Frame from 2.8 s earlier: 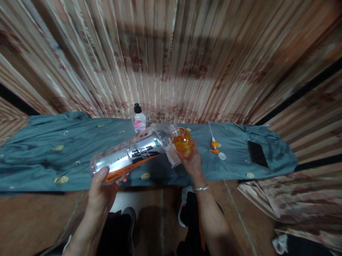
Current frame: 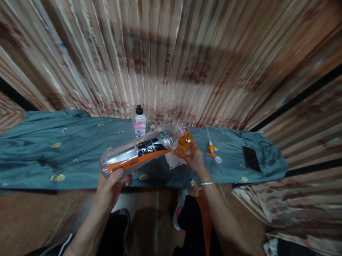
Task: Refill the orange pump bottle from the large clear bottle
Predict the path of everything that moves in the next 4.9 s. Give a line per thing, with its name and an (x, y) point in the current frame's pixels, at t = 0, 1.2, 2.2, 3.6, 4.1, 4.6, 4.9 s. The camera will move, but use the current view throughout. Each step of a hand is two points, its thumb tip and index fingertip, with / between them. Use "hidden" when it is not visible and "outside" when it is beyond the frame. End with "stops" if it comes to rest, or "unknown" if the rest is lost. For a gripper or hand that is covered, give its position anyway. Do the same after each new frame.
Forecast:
large clear bottle with silver and orange label: (140, 152) (134, 157) (132, 159) (125, 160) (125, 158) (124, 156) (124, 155)
small orange pump bottle: (184, 142) (183, 144) (182, 144) (178, 145) (182, 141) (181, 144) (179, 145)
left hand: (126, 169)/(124, 157) (118, 171)/(116, 157) (115, 175)/(116, 163) (107, 178)/(107, 169) unknown

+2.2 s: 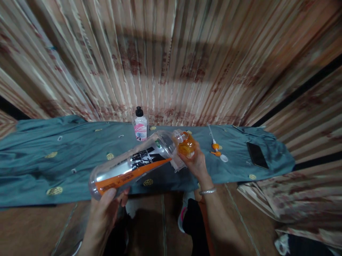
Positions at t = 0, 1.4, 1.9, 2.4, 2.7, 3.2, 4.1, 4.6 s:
large clear bottle with silver and orange label: (135, 165) (128, 167) (127, 165) (126, 163) (126, 161) (125, 162) (122, 163) (122, 163)
left hand: (118, 185)/(118, 171) (109, 189)/(108, 178) unknown

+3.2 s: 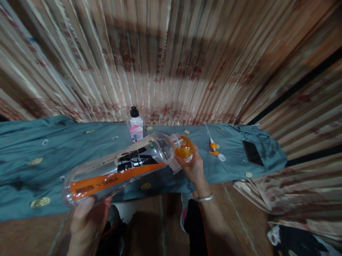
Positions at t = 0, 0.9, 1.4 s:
left hand: (96, 187)/(97, 166) (94, 189)/(96, 171) (92, 190)/(95, 173)

